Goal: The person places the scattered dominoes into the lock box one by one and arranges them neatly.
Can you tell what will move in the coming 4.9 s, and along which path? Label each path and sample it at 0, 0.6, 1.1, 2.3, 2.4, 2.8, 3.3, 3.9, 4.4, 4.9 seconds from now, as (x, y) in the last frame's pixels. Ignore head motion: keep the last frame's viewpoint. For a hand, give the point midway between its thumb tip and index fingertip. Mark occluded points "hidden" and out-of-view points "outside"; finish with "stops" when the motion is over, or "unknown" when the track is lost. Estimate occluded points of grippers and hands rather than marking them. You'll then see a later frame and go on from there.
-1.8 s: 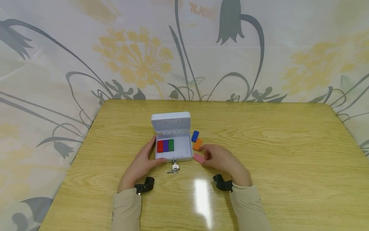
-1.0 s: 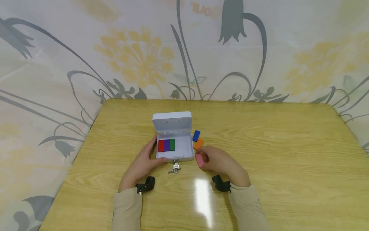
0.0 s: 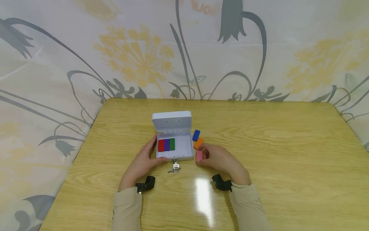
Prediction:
pink domino: (199, 156) (197, 149) (196, 142) (183, 143) (182, 142) (179, 142) stops
right hand: (199, 156) (199, 150) (196, 142) (183, 144) (182, 143) (179, 143) stops

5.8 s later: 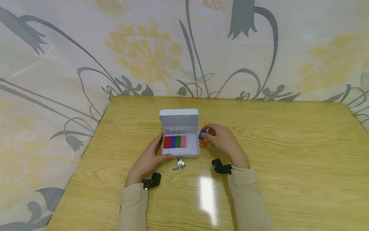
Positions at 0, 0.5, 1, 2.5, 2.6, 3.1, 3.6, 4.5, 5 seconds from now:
orange domino: (204, 142) (205, 142) (205, 142) (205, 135) (205, 135) (201, 135) (197, 136) (191, 138) (190, 140)
right hand: (203, 133) (207, 137) (205, 141) (206, 136) (205, 136) (202, 136) (197, 137) (192, 139) (190, 139)

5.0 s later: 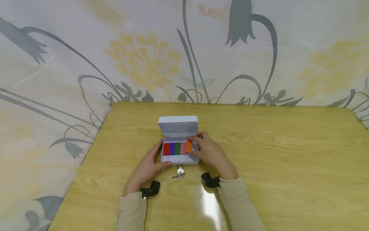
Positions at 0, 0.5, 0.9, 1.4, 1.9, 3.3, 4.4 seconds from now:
right hand: (190, 145) (190, 146) (190, 147) (191, 147) (189, 147) (201, 137) (204, 137)

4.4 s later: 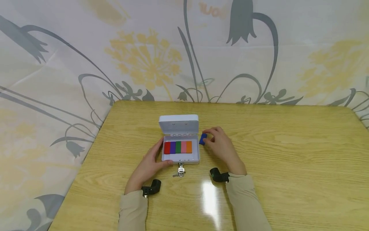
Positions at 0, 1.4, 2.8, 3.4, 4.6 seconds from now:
blue domino: (203, 139) (205, 138) (200, 138) (196, 139) (195, 144)
right hand: (205, 136) (205, 137) (199, 138) (196, 139) (194, 144)

